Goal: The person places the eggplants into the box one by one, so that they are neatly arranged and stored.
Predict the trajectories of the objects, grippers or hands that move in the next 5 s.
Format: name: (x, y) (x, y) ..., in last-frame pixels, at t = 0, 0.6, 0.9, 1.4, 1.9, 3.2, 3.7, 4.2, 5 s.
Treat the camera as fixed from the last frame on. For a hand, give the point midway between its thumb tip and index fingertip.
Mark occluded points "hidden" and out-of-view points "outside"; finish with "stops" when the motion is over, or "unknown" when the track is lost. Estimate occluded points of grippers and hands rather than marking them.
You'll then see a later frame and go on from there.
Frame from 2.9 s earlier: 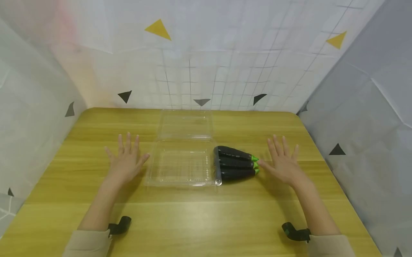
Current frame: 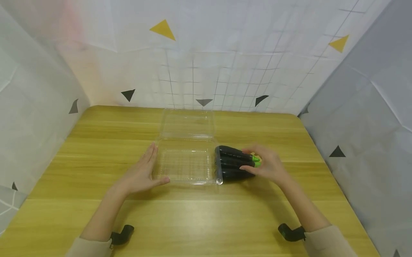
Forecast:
dark purple eggplant: (237, 174) (237, 174) (236, 174) (237, 175) (246, 178) (246, 158) (240, 155) (231, 152) (218, 150)
right hand: (247, 161) (242, 173) (242, 176) (244, 178) (254, 180) (251, 160) (247, 159) (237, 155) (226, 152)

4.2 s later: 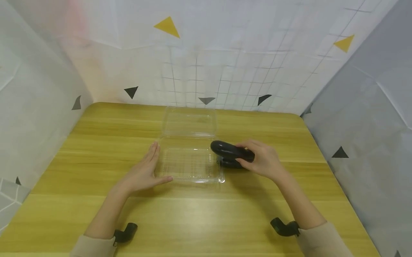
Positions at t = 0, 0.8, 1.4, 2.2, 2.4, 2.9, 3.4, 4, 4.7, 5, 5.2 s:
dark purple eggplant: (234, 151) (221, 149) (212, 145) (194, 154) (190, 159) (187, 167) (185, 172) stops
right hand: (240, 154) (229, 150) (220, 147) (202, 156) (199, 161) (194, 168) (192, 173) (194, 165) (210, 160) (219, 157) (226, 156)

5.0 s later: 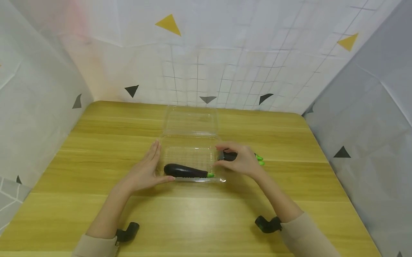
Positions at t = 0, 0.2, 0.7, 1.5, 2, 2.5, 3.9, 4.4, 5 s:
dark purple eggplant: (230, 158) (230, 158) (230, 158) (230, 158) (230, 158) (241, 161) (246, 167) (252, 164) (253, 155)
right hand: (220, 157) (227, 155) (239, 154) (249, 158) (248, 163) (248, 164) (252, 171) (261, 169) (260, 160)

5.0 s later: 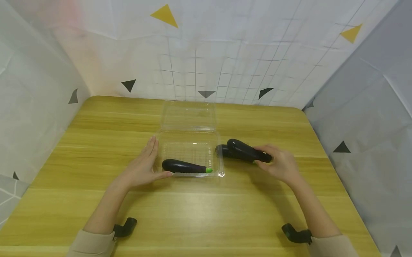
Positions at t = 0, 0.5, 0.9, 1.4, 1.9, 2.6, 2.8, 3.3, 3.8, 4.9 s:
dark purple eggplant: (250, 151) (244, 147) (239, 145) (234, 143) (225, 141) (220, 142) (218, 141) (207, 142) (196, 142) (185, 155)
right hand: (259, 156) (254, 151) (250, 150) (244, 147) (236, 144) (231, 144) (229, 144) (219, 145) (208, 146) (195, 156)

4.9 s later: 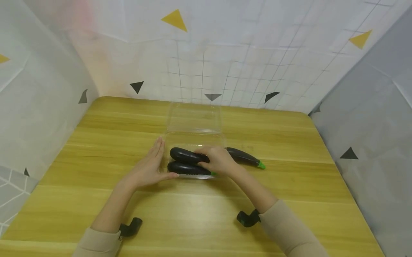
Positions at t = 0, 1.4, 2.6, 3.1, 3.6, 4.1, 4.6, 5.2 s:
dark purple eggplant: (191, 157) (196, 150) stops
right hand: (200, 158) (213, 152) (233, 153) (237, 152) (239, 151) (240, 151) (242, 152) (244, 152)

